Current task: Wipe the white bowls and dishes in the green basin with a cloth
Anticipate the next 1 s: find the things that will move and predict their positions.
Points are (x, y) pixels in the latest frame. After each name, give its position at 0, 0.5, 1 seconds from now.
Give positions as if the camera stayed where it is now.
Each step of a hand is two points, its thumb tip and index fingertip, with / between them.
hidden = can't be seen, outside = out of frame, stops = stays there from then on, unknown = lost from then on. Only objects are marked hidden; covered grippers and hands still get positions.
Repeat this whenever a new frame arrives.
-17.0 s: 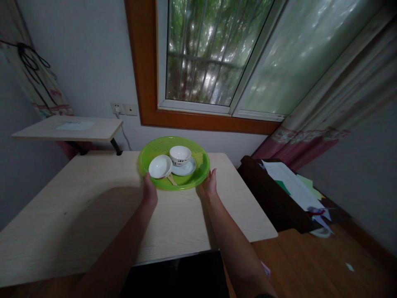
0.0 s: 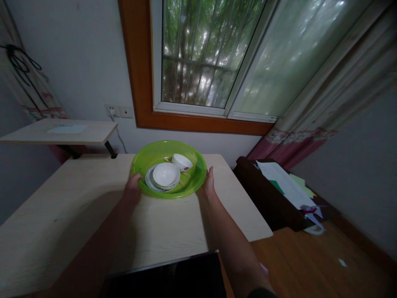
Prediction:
left hand: (146, 173)/(143, 169) (149, 180)/(147, 176) (165, 192)/(153, 187)

